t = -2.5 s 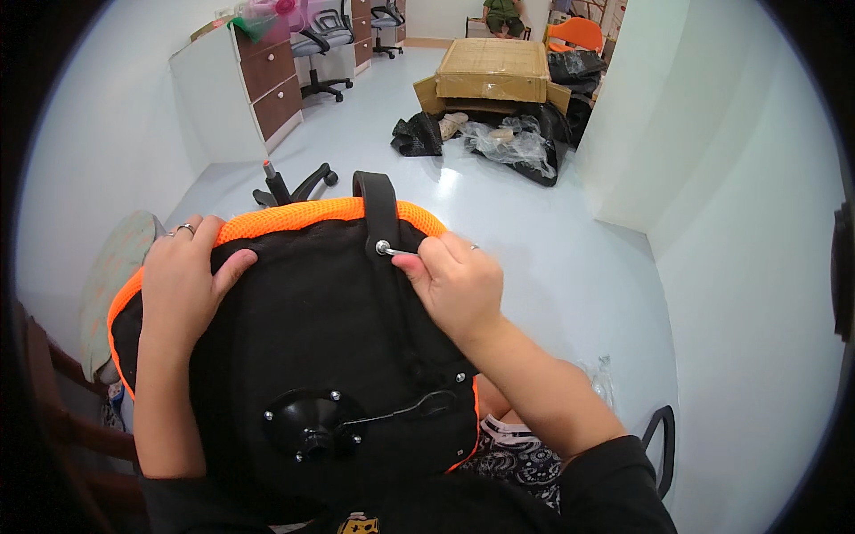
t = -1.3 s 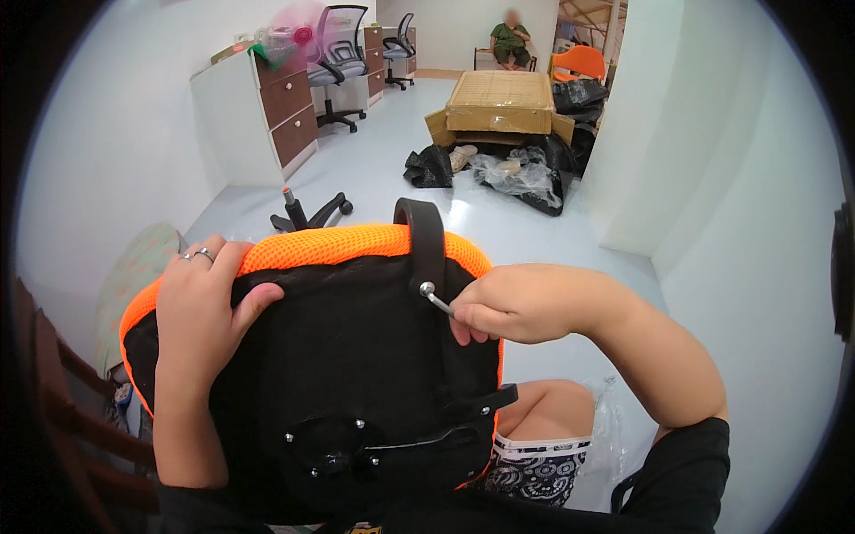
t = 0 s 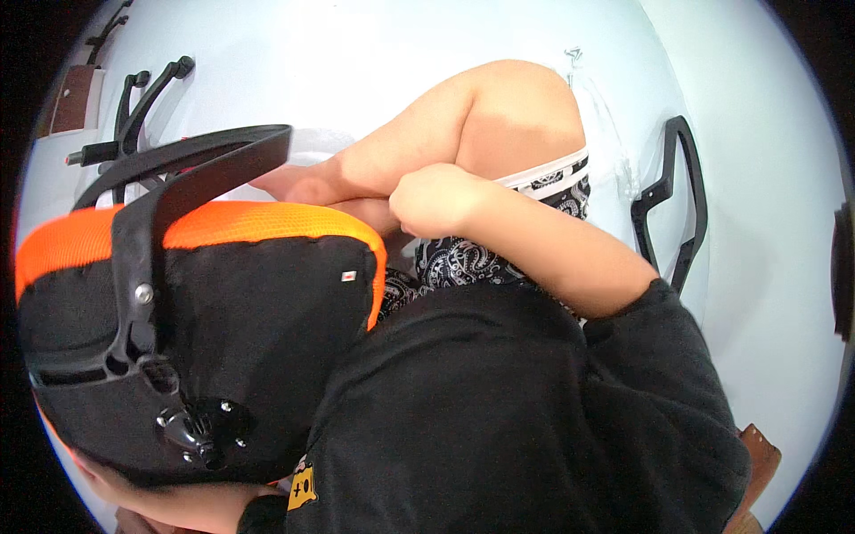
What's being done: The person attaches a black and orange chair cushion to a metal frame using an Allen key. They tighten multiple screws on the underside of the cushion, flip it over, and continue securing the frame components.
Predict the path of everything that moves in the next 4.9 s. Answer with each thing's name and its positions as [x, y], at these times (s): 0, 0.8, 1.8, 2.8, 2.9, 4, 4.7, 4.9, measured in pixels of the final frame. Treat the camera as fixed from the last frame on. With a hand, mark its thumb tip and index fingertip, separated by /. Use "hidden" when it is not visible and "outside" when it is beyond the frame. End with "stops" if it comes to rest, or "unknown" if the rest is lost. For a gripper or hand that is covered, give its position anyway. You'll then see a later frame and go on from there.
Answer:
black and orange seat cushion: [200, 340] [192, 298] [117, 413] [122, 400] [122, 402] [118, 413] [113, 395] [102, 401]
left hand: [80, 448]/[70, 437] [75, 418]/[70, 417] unknown
right hand: [414, 227]/[419, 226] [398, 256]/[399, 244] unknown

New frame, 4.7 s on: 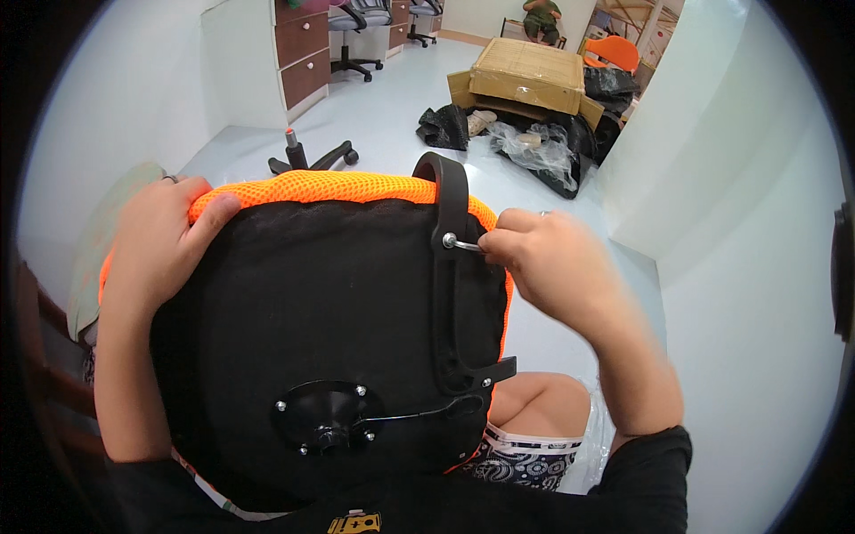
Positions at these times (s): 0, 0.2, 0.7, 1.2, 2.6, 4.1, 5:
black and orange seat cushion: [314, 334] [318, 328] [314, 303] [265, 360] [263, 426] [297, 328] [322, 322]
silver Allen key: [468, 246] [484, 256] [501, 274] hidden hidden [437, 305] [455, 282]
left hand: [228, 197]/[200, 210] [229, 202]/[191, 204] [222, 247]/[174, 216] [218, 376]/[149, 259] [129, 476]/[88, 274] [170, 260]/[163, 203] [185, 214]/[174, 171]
right hand: [504, 261]/[495, 253] [516, 261]/[518, 253] [537, 264]/[434, 191] [569, 354]/[476, 396] [518, 450]/[504, 458] [404, 328]/[415, 244] [411, 318]/[422, 315]

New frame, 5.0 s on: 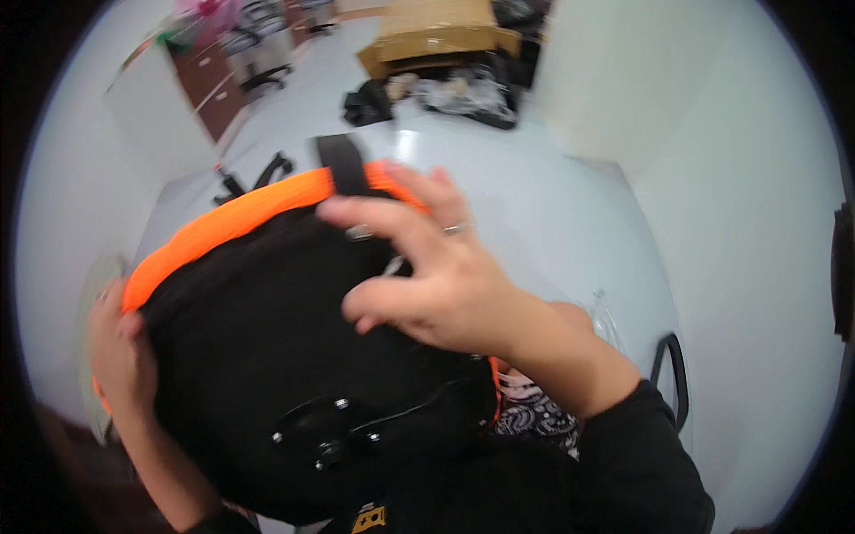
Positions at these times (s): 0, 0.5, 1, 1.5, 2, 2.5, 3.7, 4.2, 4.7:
black and orange seat cushion: [301, 350] [338, 360] [539, 269] [381, 315] [391, 339] [397, 326] [398, 325] [397, 332] [393, 335]
right hand: [366, 318]/[373, 312] [446, 294]/[432, 309] [558, 223]/[527, 236] [539, 249]/[525, 253] [531, 251]/[523, 263] [513, 210]/[517, 225] [446, 172]/[463, 183] [447, 200]/[466, 198] [530, 210]/[533, 221]

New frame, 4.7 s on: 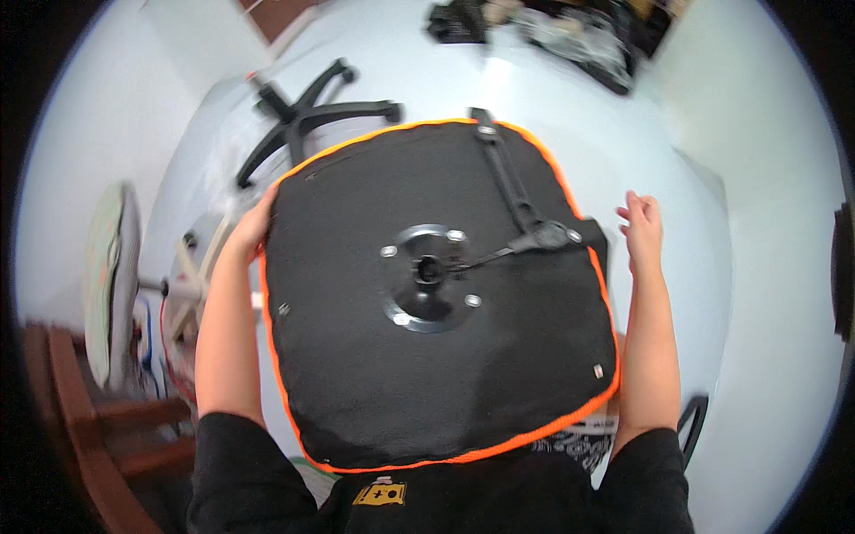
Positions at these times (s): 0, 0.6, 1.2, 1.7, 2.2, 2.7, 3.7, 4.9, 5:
black plastic loop armrest: [693, 427] [693, 427] [685, 447] [754, 325] [261, 226] [222, 273] [283, 286] [294, 284] [294, 285]
left hand: [273, 185]/[282, 201] [241, 189]/[265, 193] [199, 206]/[209, 210] unknown
right hand: [626, 190]/[625, 203] [673, 443]/[676, 450] [662, 435]/[663, 445] [715, 359]/[732, 352] [375, 365]/[333, 346] [289, 367]/[251, 315] [443, 265]/[438, 262] [447, 260]/[444, 257] [449, 261]/[446, 258]

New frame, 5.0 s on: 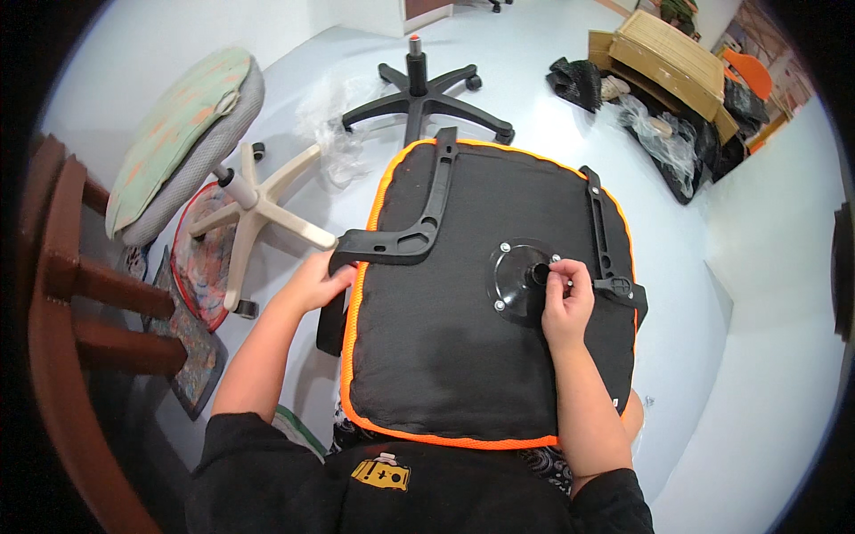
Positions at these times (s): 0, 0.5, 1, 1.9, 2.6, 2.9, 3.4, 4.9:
black and orange seat cushion: [488, 294] [488, 294] [488, 294] [488, 294] [505, 301] [506, 296] [496, 299] [494, 299]
black plastic loop armrest: [394, 234] [399, 205] [408, 227] [411, 223] stops
left hand: [357, 273]/[356, 258] [337, 223]/[348, 218] [357, 232]/[357, 223] [373, 239]/[365, 207] [393, 242]/[370, 179] [403, 243]/[384, 181] [398, 241]/[380, 189] [393, 246]/[377, 188]
right hand: [553, 274]/[552, 270] [536, 270]/[539, 264] [551, 272]/[550, 265] [552, 274]/[551, 269] [553, 271]/[556, 265] [572, 266]/[576, 258] [657, 252]/[652, 245] [631, 277]/[623, 284]

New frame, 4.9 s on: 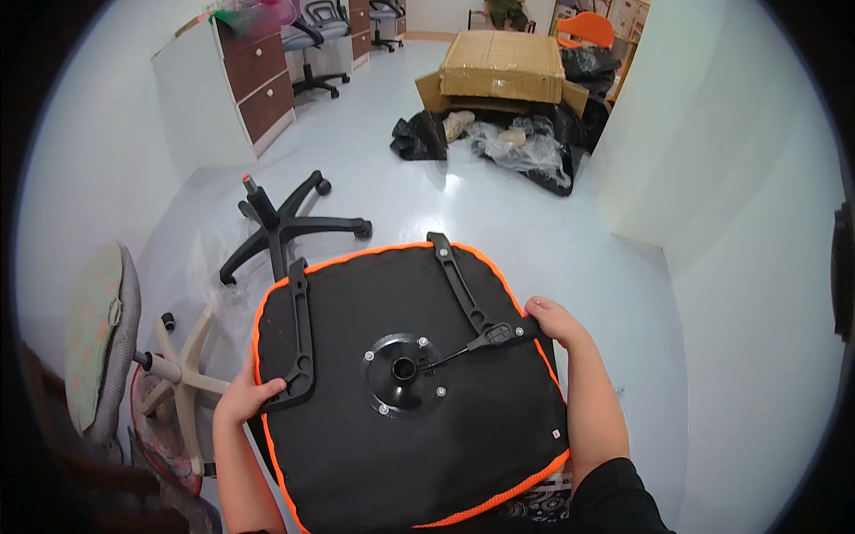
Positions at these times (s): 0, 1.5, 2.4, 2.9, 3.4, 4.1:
black and orange seat cushion: [407, 387] [571, 366] [578, 426] [576, 414] [567, 406] [569, 403]
black plastic loop armrest: [294, 354] [499, 384] [539, 404] [539, 391] [526, 395] [541, 385]
left hand: [285, 387]/[258, 338] [446, 473]/[363, 368] [454, 482]/[398, 403] [462, 486]/[396, 377] [454, 475]/[421, 375] [476, 469]/[444, 356]
right hand: [527, 306]/[523, 316] [742, 397]/[724, 414] [638, 259]/[623, 231] [593, 300]/[628, 234] [581, 268]/[615, 237] [596, 253]/[622, 255]

